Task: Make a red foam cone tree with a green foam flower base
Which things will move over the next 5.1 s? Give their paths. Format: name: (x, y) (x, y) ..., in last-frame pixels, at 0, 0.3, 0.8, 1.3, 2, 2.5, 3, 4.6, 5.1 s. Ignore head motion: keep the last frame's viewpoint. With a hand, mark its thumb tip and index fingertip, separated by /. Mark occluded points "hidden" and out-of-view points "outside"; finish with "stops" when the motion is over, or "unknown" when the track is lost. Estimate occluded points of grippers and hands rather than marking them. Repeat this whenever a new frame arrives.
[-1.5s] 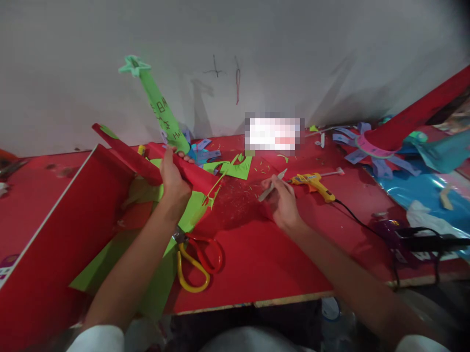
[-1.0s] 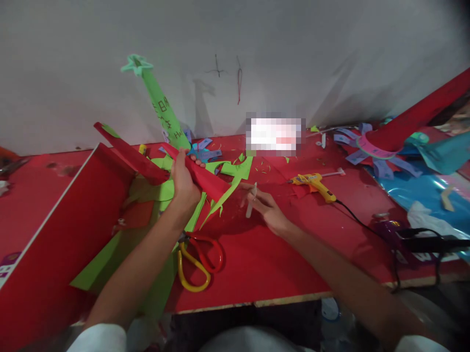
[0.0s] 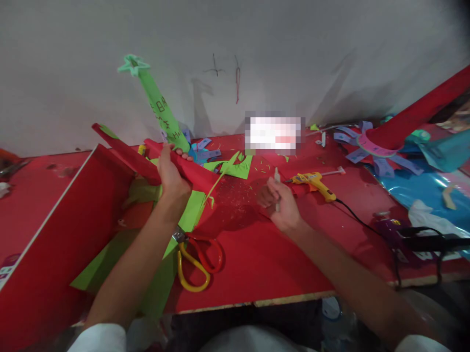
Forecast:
red foam cone with green flower base: (200, 178) (189, 172) (210, 184) (200, 177) (216, 187) (210, 184) (210, 184) hidden (205, 186)
thin silver craft knife: (278, 190) (276, 185) (246, 208) (264, 191) (262, 193) (270, 196) (256, 200) (255, 204) (258, 195)
left hand: (168, 141)/(172, 147) (155, 133)/(158, 145) (179, 142)/(184, 150) (171, 144)/(174, 148) (192, 147)/(192, 156) (186, 149)/(185, 155) (182, 149)/(184, 153) unknown
right hand: (270, 177)/(277, 199) (271, 174)/(267, 188) (239, 202)/(233, 216) (255, 182)/(250, 192) (246, 195)/(247, 198) (258, 193)/(260, 196) (241, 204)/(237, 213) (256, 201)/(239, 198) (241, 198)/(236, 182)

